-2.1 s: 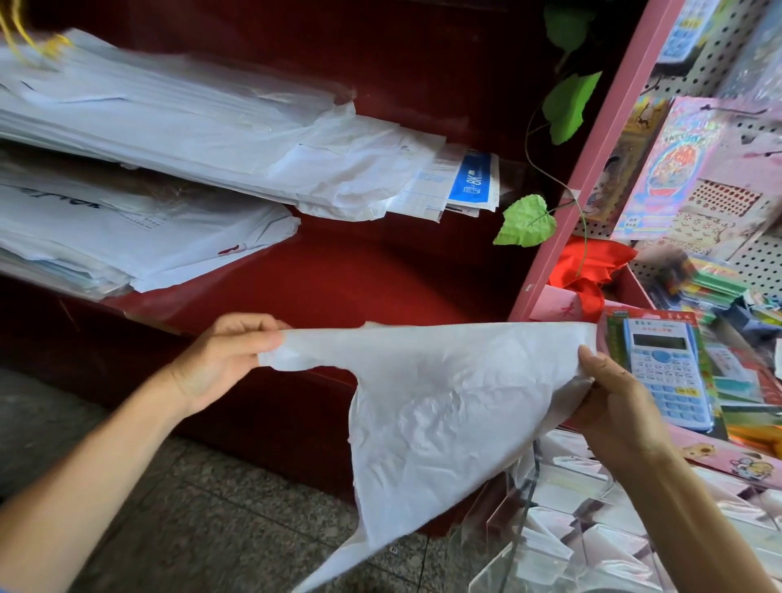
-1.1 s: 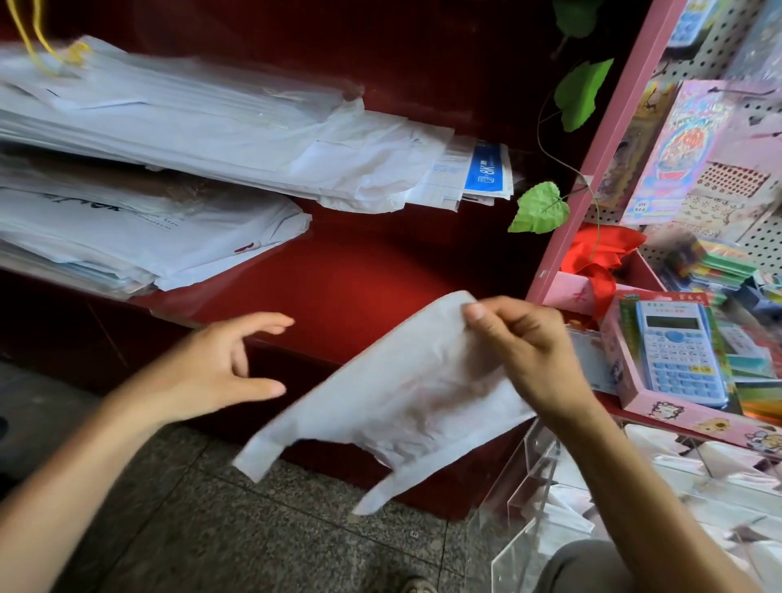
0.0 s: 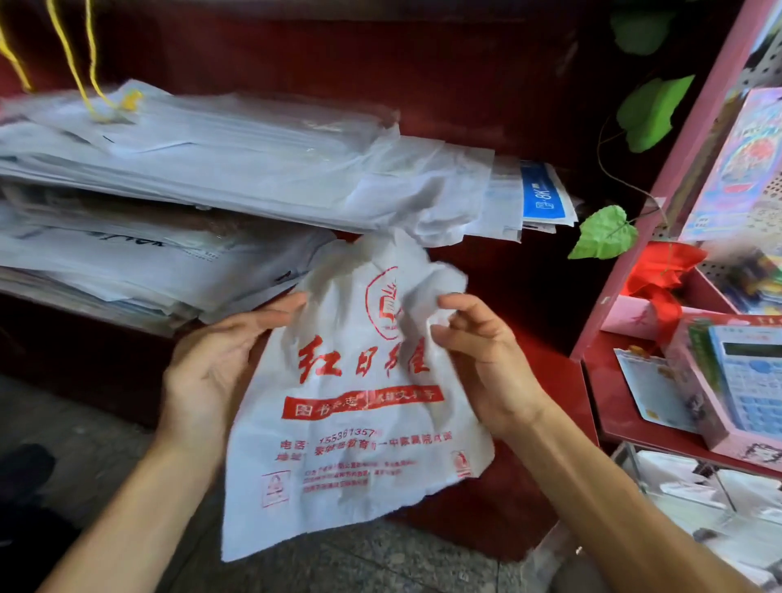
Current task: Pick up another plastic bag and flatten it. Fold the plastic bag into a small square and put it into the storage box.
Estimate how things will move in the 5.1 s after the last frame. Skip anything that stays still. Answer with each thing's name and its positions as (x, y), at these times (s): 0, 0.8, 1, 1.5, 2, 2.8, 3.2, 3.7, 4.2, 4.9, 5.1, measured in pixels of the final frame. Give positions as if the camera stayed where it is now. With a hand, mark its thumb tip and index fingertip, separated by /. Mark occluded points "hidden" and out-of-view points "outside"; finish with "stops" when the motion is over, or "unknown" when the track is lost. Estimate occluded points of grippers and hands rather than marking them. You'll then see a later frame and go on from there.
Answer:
white plastic bag with red print: (360, 397) (436, 408) (434, 368) (438, 345) (448, 352) (449, 359) stops
left hand: (279, 334)/(303, 326) (417, 387)/(416, 390) (459, 404)/(441, 397) (449, 405)/(424, 353) (394, 399)/(416, 379) (380, 375)/(370, 387) (380, 377)/(349, 385) (387, 370)/(361, 385) (433, 380)/(446, 355) (411, 378)/(411, 347) (418, 403)/(409, 353)
right hand: (432, 343)/(436, 310) (470, 385)/(467, 377) (471, 373)/(472, 348) (453, 395)/(463, 357) (461, 434)/(459, 369) (514, 387)/(519, 400) (525, 384)/(541, 400) (529, 384)/(534, 395) (464, 373)/(454, 351) (503, 382)/(517, 353) (517, 382)/(523, 354)

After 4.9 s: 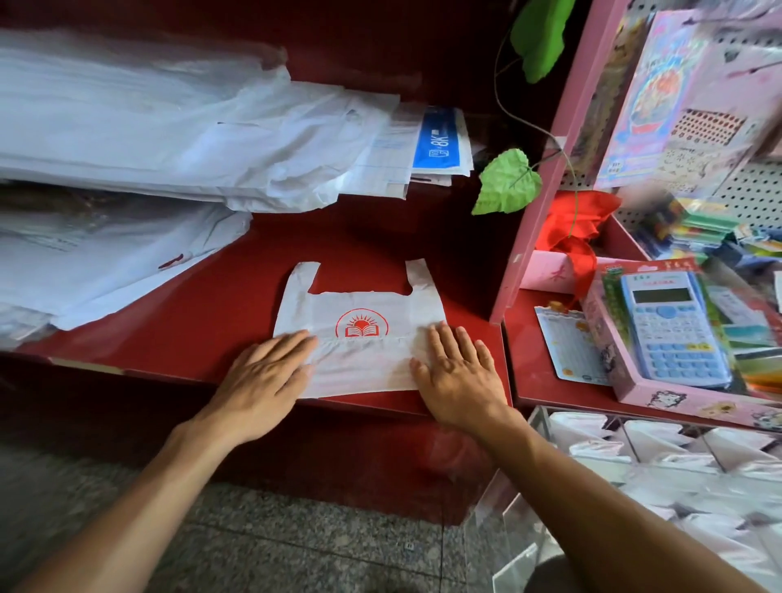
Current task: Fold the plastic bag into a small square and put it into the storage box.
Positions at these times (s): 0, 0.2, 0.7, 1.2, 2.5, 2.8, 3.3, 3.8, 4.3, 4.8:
white plastic bag with red print: (362, 342) (361, 343) (358, 359) (361, 345) (363, 348) (366, 362) (365, 388) (365, 365) (360, 359) (347, 364)
left hand: (308, 367)/(317, 329) (317, 395)/(314, 337) (249, 397)/(294, 362) (274, 364)/(281, 363) (333, 351)/(317, 315) (332, 403)/(310, 330) (261, 387)/(279, 375) (274, 410)/(272, 379) (265, 355)/(273, 346) (253, 324)/(244, 355)
right hand: (418, 357)/(434, 323) (431, 356)/(441, 323) (421, 438)/(424, 343) (452, 354)/(465, 378) (398, 350)/(427, 317) (403, 394)/(436, 328) (449, 399)/(438, 389) (453, 368)/(455, 357) (456, 348)/(448, 353) (431, 330)/(434, 319)

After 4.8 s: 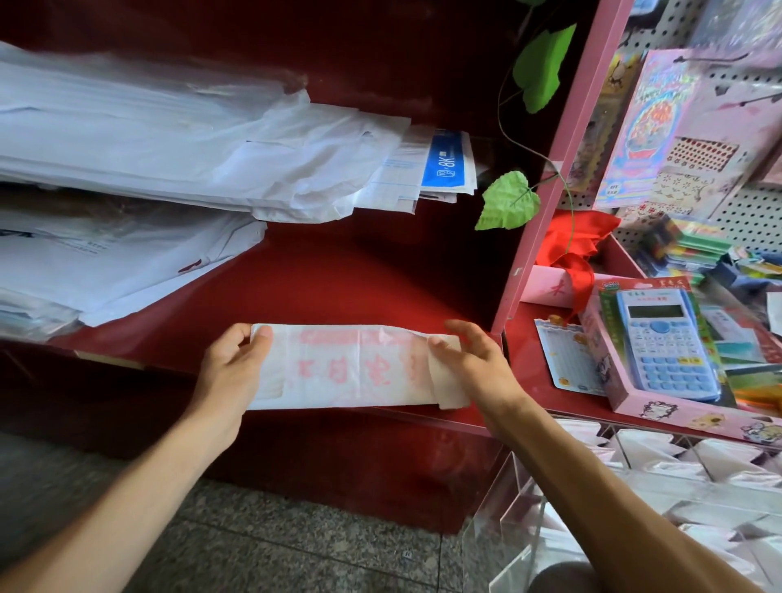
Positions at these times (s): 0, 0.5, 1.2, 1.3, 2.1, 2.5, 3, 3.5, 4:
white plastic bag with red print: (354, 366) (353, 371) (359, 376) (362, 376) (383, 346) (383, 347) (376, 342) (382, 343) (381, 346)
left hand: (269, 325)/(259, 354) (262, 332)/(254, 365) (269, 332)/(263, 361) (271, 334)/(266, 363) (351, 404)/(342, 382) (342, 416)/(363, 378) (359, 379)/(348, 396) (355, 360)/(349, 377) (362, 376)/(363, 367)
right hand: (435, 336)/(437, 327) (422, 337)/(424, 330) (432, 354)/(432, 334) (429, 361)/(438, 329) (400, 388)/(383, 379) (391, 422)/(379, 387) (405, 375)/(416, 388) (409, 364)/(423, 380) (410, 381)/(392, 358)

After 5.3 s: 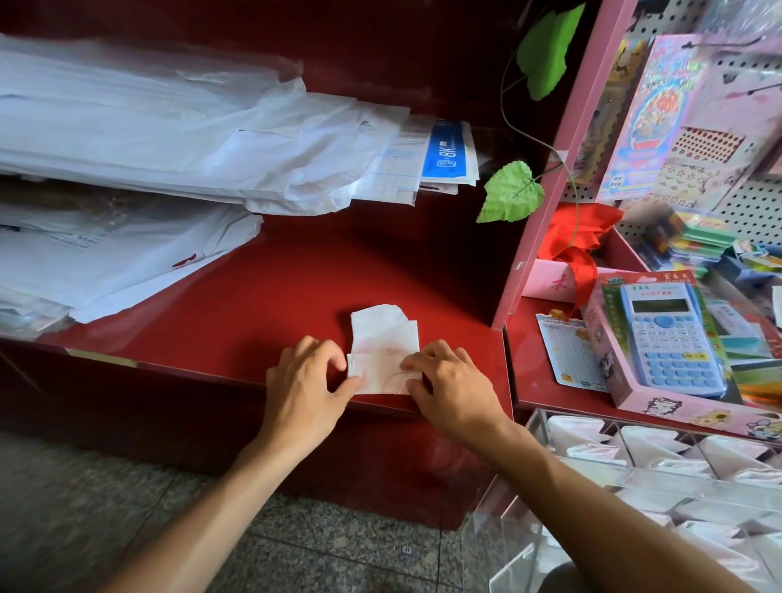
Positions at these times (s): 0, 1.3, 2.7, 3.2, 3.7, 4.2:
white plastic bag with red print: (384, 352) (375, 359) (385, 366) stops
left hand: (356, 377)/(350, 370) (371, 389)/(391, 379) (381, 390)/(380, 382) (383, 419)/(387, 357) (385, 417)/(368, 367) (371, 391)/(377, 350)
right hand: (408, 380)/(402, 364) (394, 296)/(387, 297) (394, 355)/(399, 340) (395, 424)/(384, 348) (389, 416)/(387, 348) (390, 408)/(386, 346)

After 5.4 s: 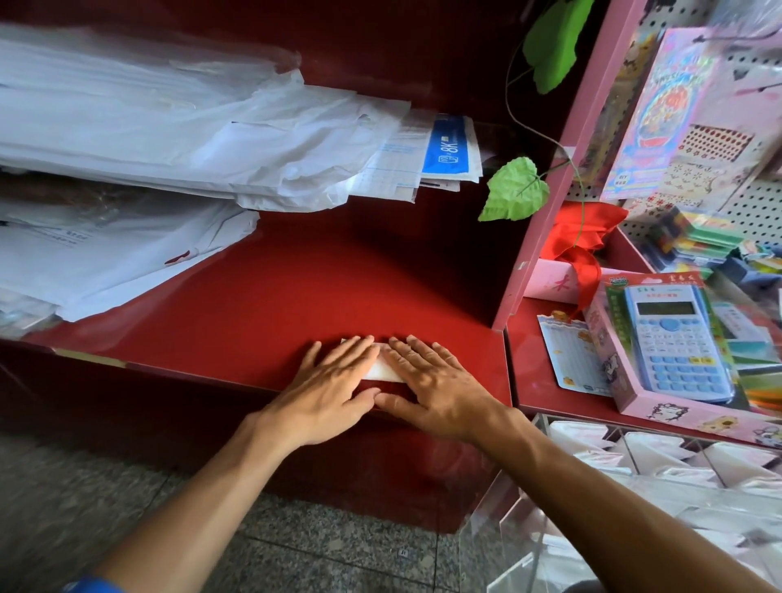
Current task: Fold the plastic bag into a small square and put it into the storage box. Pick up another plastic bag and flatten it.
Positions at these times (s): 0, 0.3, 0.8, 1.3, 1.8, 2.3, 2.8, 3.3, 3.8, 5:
white plastic bag with red print: (382, 366) (417, 403) (702, 433) outside outside outside outside outside outside hidden
white plastic bag with red print: hidden outside outside outside outside outside outside outside (738, 434) (313, 387)
left hand: (380, 389)/(381, 335) (414, 404)/(411, 414) (767, 489)/(754, 450) (639, 456)/(665, 458) (630, 456)/(603, 444) (556, 376)/(530, 363) (548, 383)/(520, 342) (549, 382)/(522, 352) (551, 408)/(514, 312) (290, 321)/(303, 308)
right hand: (377, 404)/(383, 344) (441, 408)/(431, 405) (690, 477)/(682, 460) outside outside outside outside outside (653, 370)/(592, 289) (381, 357)/(357, 325)

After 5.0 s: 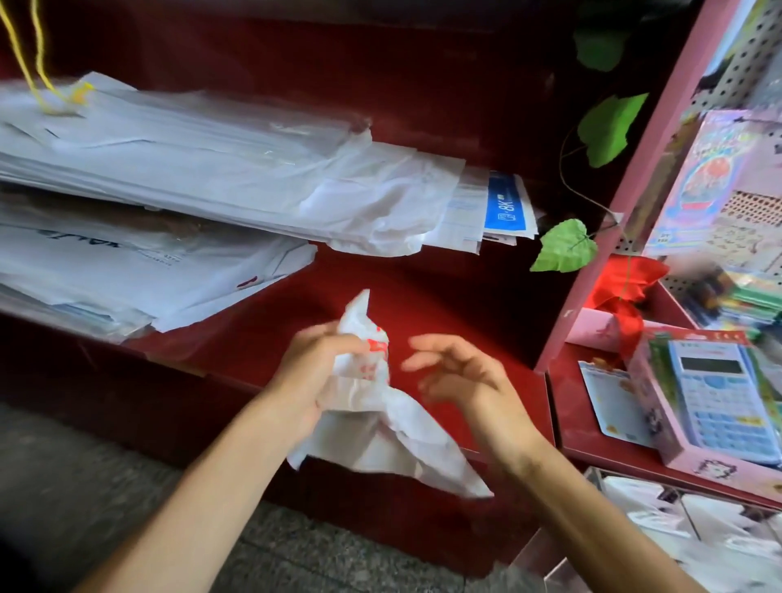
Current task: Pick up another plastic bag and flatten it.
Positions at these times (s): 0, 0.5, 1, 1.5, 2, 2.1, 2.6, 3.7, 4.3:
white plastic bag with red print: (376, 410) (416, 401) (398, 403) (405, 404) (425, 441) (426, 432) (428, 451) (413, 426) (413, 421)
left hand: (367, 349)/(377, 338) (334, 393)/(335, 387) (340, 393)/(354, 331) (342, 379)/(365, 341) (360, 422)/(362, 384) (369, 422)/(367, 387) (376, 408)/(374, 396) (419, 419)/(411, 394) (415, 424)/(409, 400)
right hand: (440, 388)/(422, 356) (528, 346)/(463, 362) (460, 367)/(453, 320) (494, 374)/(467, 329) (493, 393)/(477, 343) (487, 384)/(471, 327) (446, 413)/(433, 386) (467, 374)/(469, 365) (460, 349)/(468, 321)

